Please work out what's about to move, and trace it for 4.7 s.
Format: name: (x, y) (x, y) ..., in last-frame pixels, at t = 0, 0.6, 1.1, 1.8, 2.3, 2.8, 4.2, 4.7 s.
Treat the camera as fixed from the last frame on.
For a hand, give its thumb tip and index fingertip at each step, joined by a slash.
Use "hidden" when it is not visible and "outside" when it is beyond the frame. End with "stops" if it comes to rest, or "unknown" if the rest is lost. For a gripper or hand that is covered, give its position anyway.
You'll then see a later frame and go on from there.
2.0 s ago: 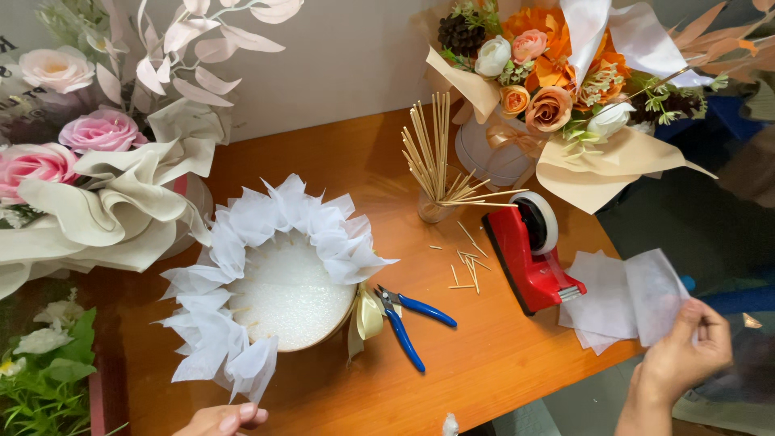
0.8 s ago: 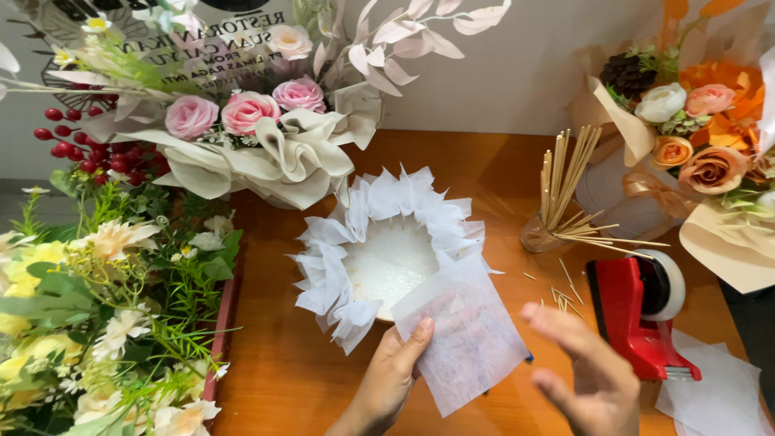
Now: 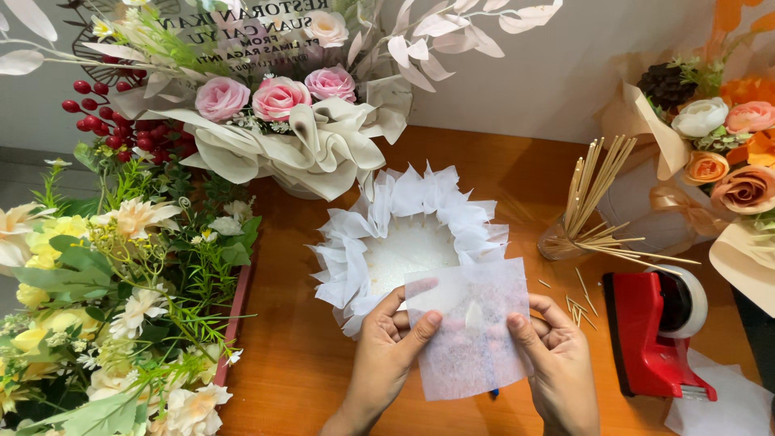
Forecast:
white square of tissue paper: (469, 328) (490, 339) (483, 344) (476, 330) (491, 350) (482, 322) (466, 316) (444, 317)
left hand: (439, 315)/(436, 285) (441, 339)/(436, 362) (443, 337)/(437, 354) (455, 335)/(438, 275) (462, 344)/(474, 333) (459, 324)/(457, 322) (460, 322)/(460, 321) (448, 306)/(450, 304)
right hand: (513, 318)/(511, 302) (541, 368)/(545, 378) (517, 336)/(549, 278) (489, 338)/(535, 268) (474, 338)/(524, 266) (507, 329)/(498, 271) (463, 351)/(496, 270) (684, 256)/(689, 257)

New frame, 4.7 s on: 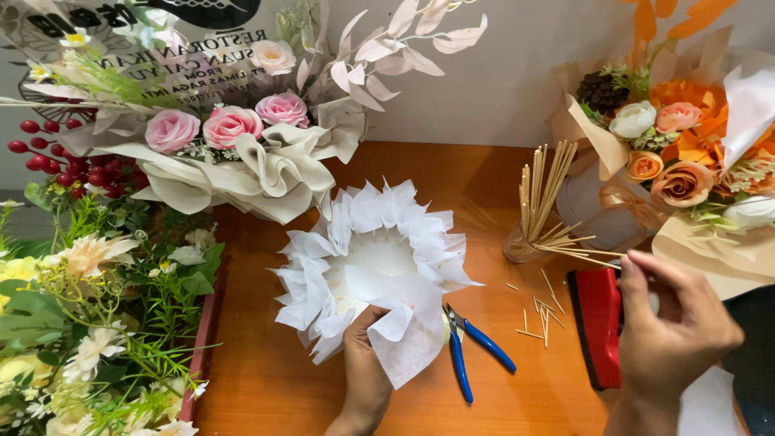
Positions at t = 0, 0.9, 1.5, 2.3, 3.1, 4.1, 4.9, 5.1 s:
white square of tissue paper: (406, 329) (405, 331) (384, 308) (376, 289) (391, 283) (425, 289) (422, 296) (429, 286)
thin wooden skewer: hidden hidden (584, 216) (447, 313) (482, 342) (435, 358) (486, 311) (494, 296)
left hand: (409, 318)/(412, 317) (414, 325)/(409, 315) (407, 320)/(405, 302) (400, 295)/(401, 278) (414, 305)/(418, 295) (428, 320)/(427, 324) (434, 326)/(432, 326) (440, 319)/(443, 322)
right hand: (621, 253)/(625, 253) (576, 233)/(578, 234) (606, 230)/(602, 229) (477, 350)/(497, 329) (492, 341)/(497, 317) (438, 337)/(444, 322) (452, 299)/(457, 302) (469, 286)/(463, 277)

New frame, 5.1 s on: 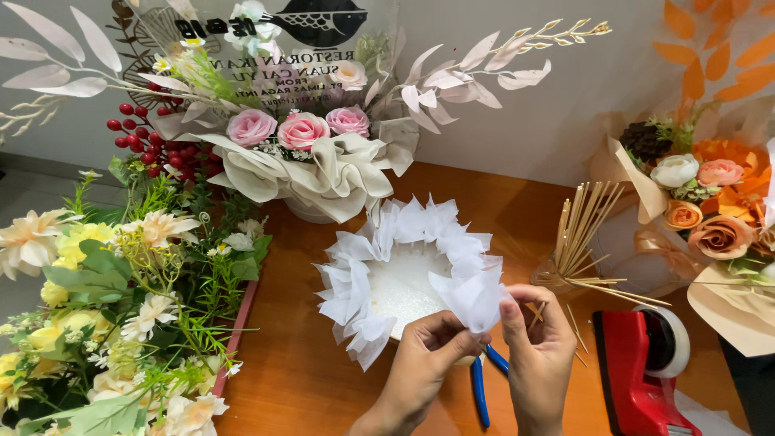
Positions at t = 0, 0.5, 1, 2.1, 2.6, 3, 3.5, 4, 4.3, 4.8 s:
white square of tissue paper: (472, 298) (487, 296) (476, 293) (473, 314) (480, 295) (485, 321) (468, 317) (473, 302) (474, 301) (484, 321)
thin wooden skewer: (536, 315) (483, 345) (467, 346) (462, 357) (459, 366) (458, 373) (455, 382) (452, 382) (454, 367) (456, 383)
left hand: (480, 330)/(481, 334) (473, 318)/(482, 323) (466, 319)/(473, 327) (479, 331)/(468, 330) (465, 329)/(462, 318) (463, 336)/(470, 314) (466, 336)/(461, 316) (463, 324)/(452, 325) (465, 336)/(469, 335) (472, 354)/(474, 346)
right hand: (512, 302)/(506, 293) (490, 347)/(499, 327) (478, 335)/(491, 318) (478, 357)/(514, 305) (466, 317)/(478, 334) (530, 317)/(520, 263) (480, 302)/(478, 285) (456, 323)/(465, 261) (474, 296)/(478, 292) (451, 314)/(468, 318)

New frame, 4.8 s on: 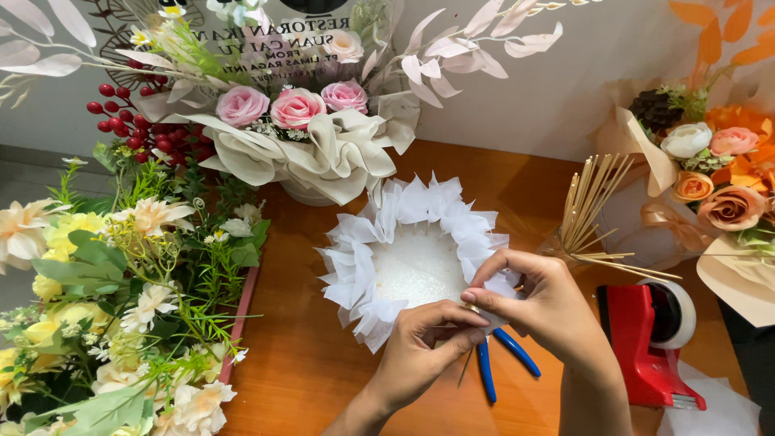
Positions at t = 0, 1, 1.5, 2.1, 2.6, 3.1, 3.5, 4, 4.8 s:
white square of tissue paper: (494, 300) (487, 289) (494, 293) (495, 269) (482, 263) (490, 264) (579, 297) (685, 332) (679, 316)
thin wooden skewer: (466, 363) (465, 366) (476, 334) (477, 318) (475, 320) (459, 327) (566, 361) (640, 374) (628, 377)
left hand: (482, 334)/(484, 327) (466, 319)/(451, 317) (476, 319)/(471, 325) (476, 304)/(477, 302) (474, 302)/(473, 300) (476, 298)/(468, 286) (578, 339)/(568, 334) (664, 357)/(659, 347) (652, 347)/(649, 338)
right hand: (461, 295)/(478, 298) (487, 322)/(490, 316) (481, 321)/(490, 319) (483, 297)/(497, 307) (479, 296)/(498, 296) (535, 301)/(532, 296) (706, 366)/(697, 368) (682, 362)/(675, 364) (686, 415)/(680, 417)

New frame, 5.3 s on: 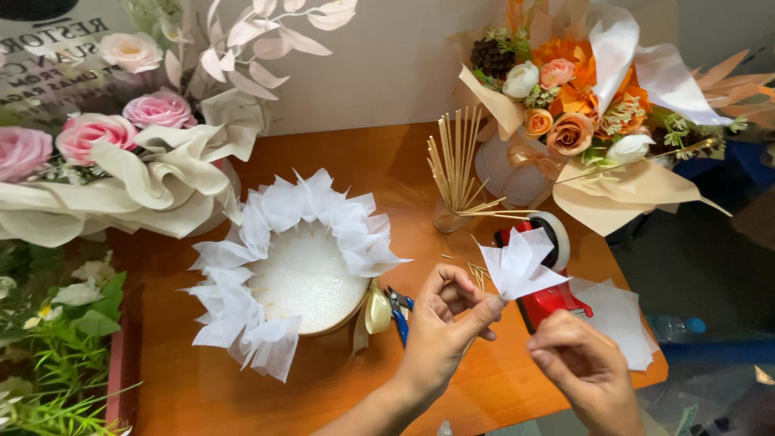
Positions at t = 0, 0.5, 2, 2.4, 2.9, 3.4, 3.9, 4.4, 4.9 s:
white square of tissue paper: (521, 266) (480, 267) (478, 292) (462, 275) (406, 257) (333, 271) (342, 260) (360, 260) (368, 260)
thin wooden skewer: (473, 339) (454, 321) (428, 324) (403, 324) (373, 324) (343, 324) (342, 346) (345, 349) (353, 320)
left hand: (500, 302)/(469, 294) (460, 314)/(461, 307) (428, 316)/(433, 314) (419, 298)/(403, 288) (375, 292)/(378, 285) (339, 302)/(346, 299) (342, 310)/(349, 302) (336, 311)/(353, 305) (353, 316)/(367, 296)
right hand: (538, 349)/(532, 347) (474, 319)/(475, 312) (447, 318)/(457, 317) (433, 299)/(446, 295) (389, 285)/(390, 277) (346, 306)/(351, 304) (340, 301)/(356, 317) (337, 299)/(347, 300) (344, 294)/(357, 293)

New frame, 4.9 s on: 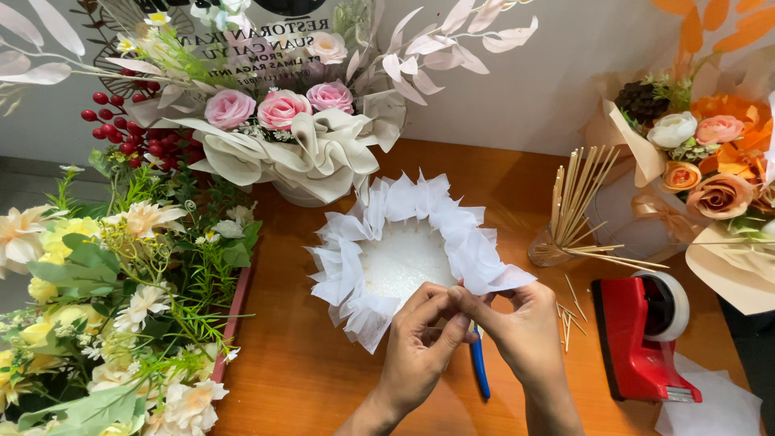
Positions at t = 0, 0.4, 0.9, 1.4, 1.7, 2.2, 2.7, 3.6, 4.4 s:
white square of tissue paper: (487, 266) (484, 266) (496, 278) (493, 280) (484, 265) (476, 254) (495, 264) (468, 251) (478, 251)
thin wooden skewer: (460, 317) (464, 341) (465, 342) (461, 334) (460, 311) (461, 306) (437, 331) (431, 331) (451, 307)
left hand: (467, 313)/(480, 299) (477, 322)/(493, 309) (472, 316)/(491, 316) (466, 316)/(486, 318) (464, 309)/(466, 297) (461, 306)/(467, 301) (467, 315)/(467, 308) (452, 314)/(458, 316) (442, 318)/(449, 313)
right hand: (453, 292)/(465, 294) (452, 298)/(466, 307) (460, 308)/(469, 303) (470, 305)/(474, 301) (468, 293)/(470, 266) (462, 292)/(468, 300) (461, 293)/(468, 279) (452, 300)/(451, 306) (465, 297)/(463, 294)

